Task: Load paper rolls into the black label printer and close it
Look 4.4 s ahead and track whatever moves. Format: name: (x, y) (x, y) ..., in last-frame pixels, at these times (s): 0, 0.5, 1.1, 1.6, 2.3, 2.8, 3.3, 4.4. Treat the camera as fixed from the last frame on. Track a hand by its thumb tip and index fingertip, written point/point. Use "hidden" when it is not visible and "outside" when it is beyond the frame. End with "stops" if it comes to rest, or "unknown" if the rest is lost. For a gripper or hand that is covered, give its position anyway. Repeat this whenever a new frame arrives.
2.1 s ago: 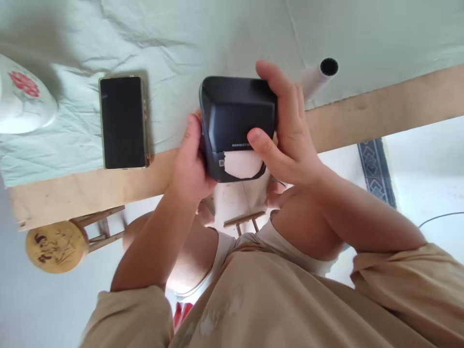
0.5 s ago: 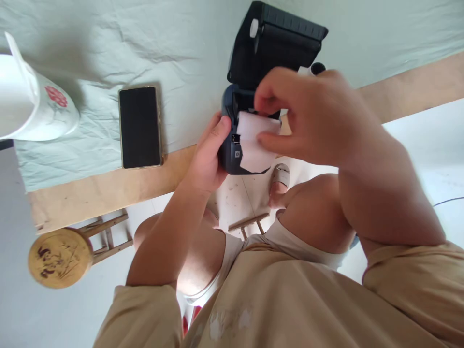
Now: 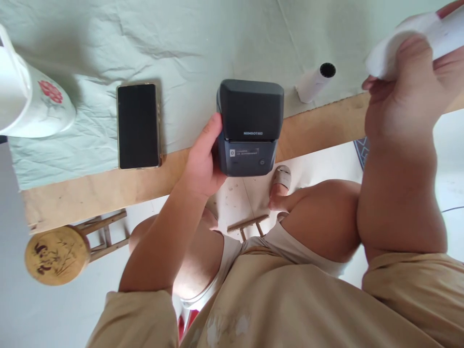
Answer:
black label printer: (249, 128) (246, 127) (244, 128) (245, 122) (261, 127) (256, 111) (261, 125) (252, 134)
white paper roll with narrow core: (413, 43) (368, 79) (372, 68) stops
white paper roll with wide black core: (316, 82) (316, 82) (327, 83) (267, 156) (274, 117) (259, 133) (262, 146) (257, 163)
left hand: (215, 111)/(238, 111) (214, 108)/(238, 110) (212, 111)/(236, 112) (204, 105)/(238, 127) (241, 124)/(248, 124) (248, 143)/(241, 126) (256, 158)/(241, 118) (213, 111)/(237, 126)
right hand: (402, 56)/(429, 35) (343, 95)/(366, 35) (319, 91)/(322, 61) (267, 165)/(249, 155) (274, 126)/(264, 115) (265, 153)/(260, 147) (299, 121)/(290, 78) (269, 150)/(265, 99)

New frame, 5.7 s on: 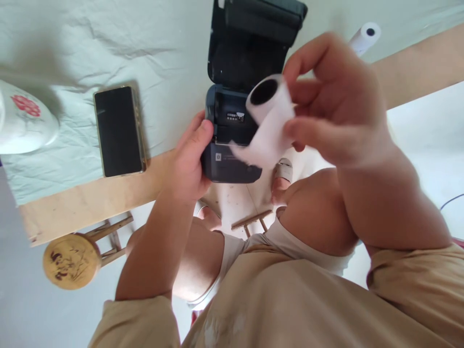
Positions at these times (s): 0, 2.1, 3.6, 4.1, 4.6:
black label printer: (238, 111) (232, 129) (211, 123) (216, 124) (220, 124)
white paper roll with narrow core: (365, 39) (243, 109) (221, 158) (225, 158) (225, 157)
white paper roll with wide black core: (270, 116) hidden (285, 92) stops
left hand: (206, 116)/(222, 112) (201, 115)/(218, 112) (203, 131)/(201, 108) (203, 121)/(203, 109) (177, 110)/(204, 104)
right hand: (281, 127)/(282, 94) (244, 118)/(242, 103) (232, 139)/(230, 67) (232, 139)/(235, 76) (238, 146)/(232, 80)

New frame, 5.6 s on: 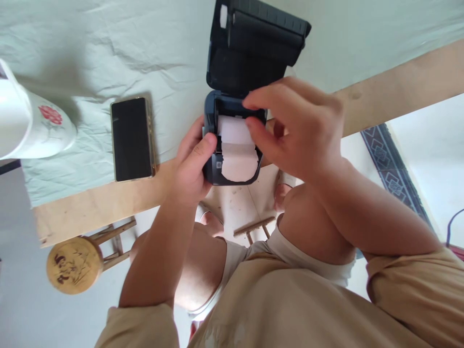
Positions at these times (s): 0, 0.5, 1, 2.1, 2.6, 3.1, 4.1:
black label printer: (236, 111) (239, 115) (240, 118) (239, 120) (236, 133) (231, 115) (229, 139)
white paper roll with narrow core: (237, 138) (252, 152) (361, 66) (333, 85) stops
white paper roll with wide black core: (292, 104) (292, 104) (292, 104) (307, 101) (246, 117) (231, 141) (232, 170)
left hand: (213, 127)/(228, 116) (213, 131)/(228, 124) (214, 126)/(228, 120) (214, 127)/(229, 120) (213, 127)/(231, 122) (229, 152)/(217, 114) (222, 143)/(220, 125)
right hand: (254, 118)/(248, 114) (256, 162)/(254, 124) (328, 87)/(341, 65) (298, 104)/(300, 70) (261, 131)/(236, 98) (234, 160)/(234, 156) (232, 153)/(232, 100)

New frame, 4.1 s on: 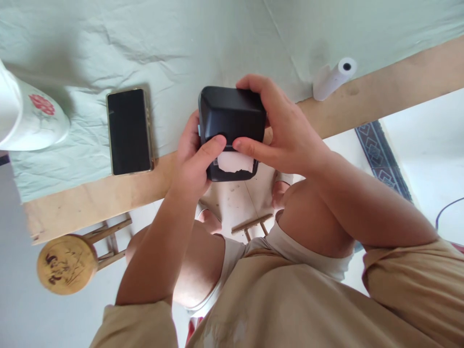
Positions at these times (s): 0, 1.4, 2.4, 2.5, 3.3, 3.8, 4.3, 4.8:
black label printer: (232, 130) (238, 115) (237, 115) (236, 112) (240, 114) (240, 113) (237, 133) (240, 130)
white paper roll with narrow core: (335, 78) (335, 78) (335, 78) (335, 78) (338, 78) (349, 70) (264, 119) (249, 114)
white paper roll with wide black core: (235, 161) (238, 134) (304, 95) (309, 92) (289, 108) stops
left hand: (225, 134)/(222, 116) (207, 119)/(221, 109) (210, 115)/(225, 112) (207, 113)/(223, 111) (210, 112)/(227, 117) (212, 110)/(228, 115) (216, 116)/(229, 112) (223, 127)/(228, 111)
right hand: (235, 144)/(235, 91) (274, 103)/(289, 70) unknown

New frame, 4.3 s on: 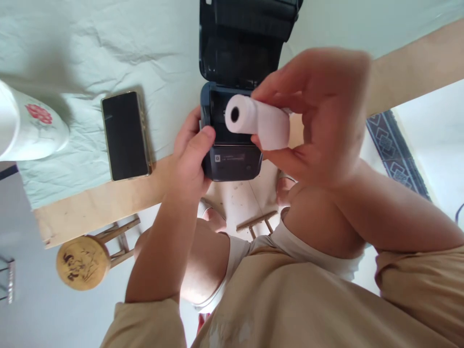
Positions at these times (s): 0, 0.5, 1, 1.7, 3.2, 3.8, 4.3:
black label printer: (232, 133) (234, 130) (236, 108) (237, 119) (237, 131) (223, 131) (238, 116)
white paper roll with narrow core: (257, 120) (243, 114) (241, 131) (239, 144) (244, 166) (233, 162) (240, 136)
left hand: (207, 118)/(222, 111) (216, 128)/(221, 110) (204, 131)/(217, 108) (238, 160)/(220, 107) (193, 120)/(220, 102) (176, 113)/(208, 121) (208, 123)/(218, 111)
right hand: (262, 138)/(259, 94) (262, 117)/(251, 126) (254, 131)/(251, 143) (273, 111)/(271, 95) (254, 139)/(238, 113) (256, 148)/(219, 109) (284, 105)/(277, 96)

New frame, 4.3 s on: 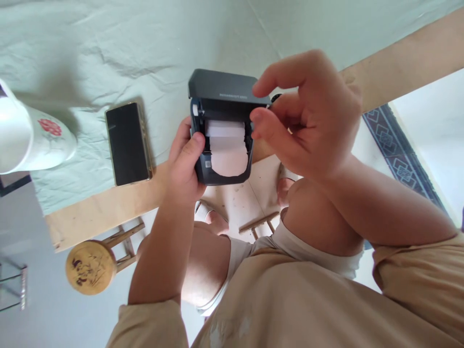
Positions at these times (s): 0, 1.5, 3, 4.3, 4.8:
black label printer: (225, 122) (222, 132) (220, 118) (221, 114) (224, 137)
white paper roll with narrow core: (227, 140) (329, 66) hidden hidden (319, 79)
white paper roll with wide black core: (276, 100) (276, 100) hidden (225, 144) (230, 163)
left hand: (198, 130)/(209, 117) (194, 132)/(202, 124) (197, 131)/(207, 119) (224, 156)/(197, 106) (224, 157)/(196, 108)
right hand: (262, 110)/(256, 102) (312, 90)/(319, 64) unknown

